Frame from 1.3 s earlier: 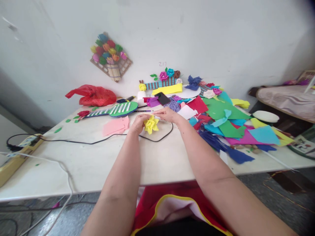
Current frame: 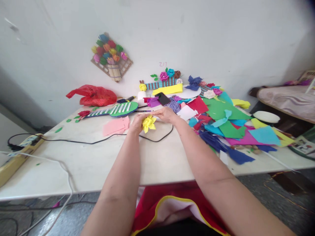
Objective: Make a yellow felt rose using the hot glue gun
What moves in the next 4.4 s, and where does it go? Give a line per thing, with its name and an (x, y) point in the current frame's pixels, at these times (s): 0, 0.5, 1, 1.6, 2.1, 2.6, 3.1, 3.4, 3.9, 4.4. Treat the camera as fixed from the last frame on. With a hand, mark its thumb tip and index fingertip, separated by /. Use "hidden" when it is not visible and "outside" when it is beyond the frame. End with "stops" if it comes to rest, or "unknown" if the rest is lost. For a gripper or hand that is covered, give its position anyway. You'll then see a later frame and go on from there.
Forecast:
right hand: (153, 116)/(148, 114) (153, 115)/(149, 115) (152, 115)/(153, 119) (152, 115)/(150, 115) (151, 114)/(149, 114) (152, 113)/(151, 116) (151, 114)/(150, 115) stops

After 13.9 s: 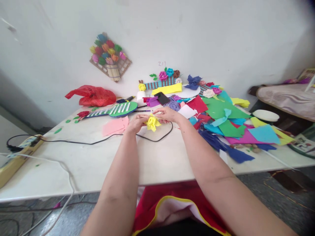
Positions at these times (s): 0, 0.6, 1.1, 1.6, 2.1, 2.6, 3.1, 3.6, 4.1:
yellow felt rose: (153, 123) (151, 121) (150, 121) (149, 120) (151, 120) (150, 119) stops
left hand: (151, 119)/(150, 119) (148, 118)/(148, 117) (148, 115)/(148, 115) (147, 113)/(147, 114) (147, 116)/(147, 116) (145, 114)/(148, 114) (149, 117)/(149, 114) stops

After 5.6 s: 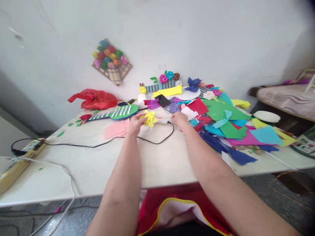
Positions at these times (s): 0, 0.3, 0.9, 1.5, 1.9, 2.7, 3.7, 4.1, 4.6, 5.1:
thin wooden stick: (170, 115) (166, 110) (172, 116) (166, 110) (164, 115) (161, 116) (154, 116) stops
right hand: (172, 117)/(171, 118) (165, 111)/(164, 113) (173, 121)/(174, 118) (169, 113)/(168, 114) (163, 114)/(168, 119) (165, 116)/(168, 119) (158, 118)/(153, 116) (157, 118)/(152, 116) stops

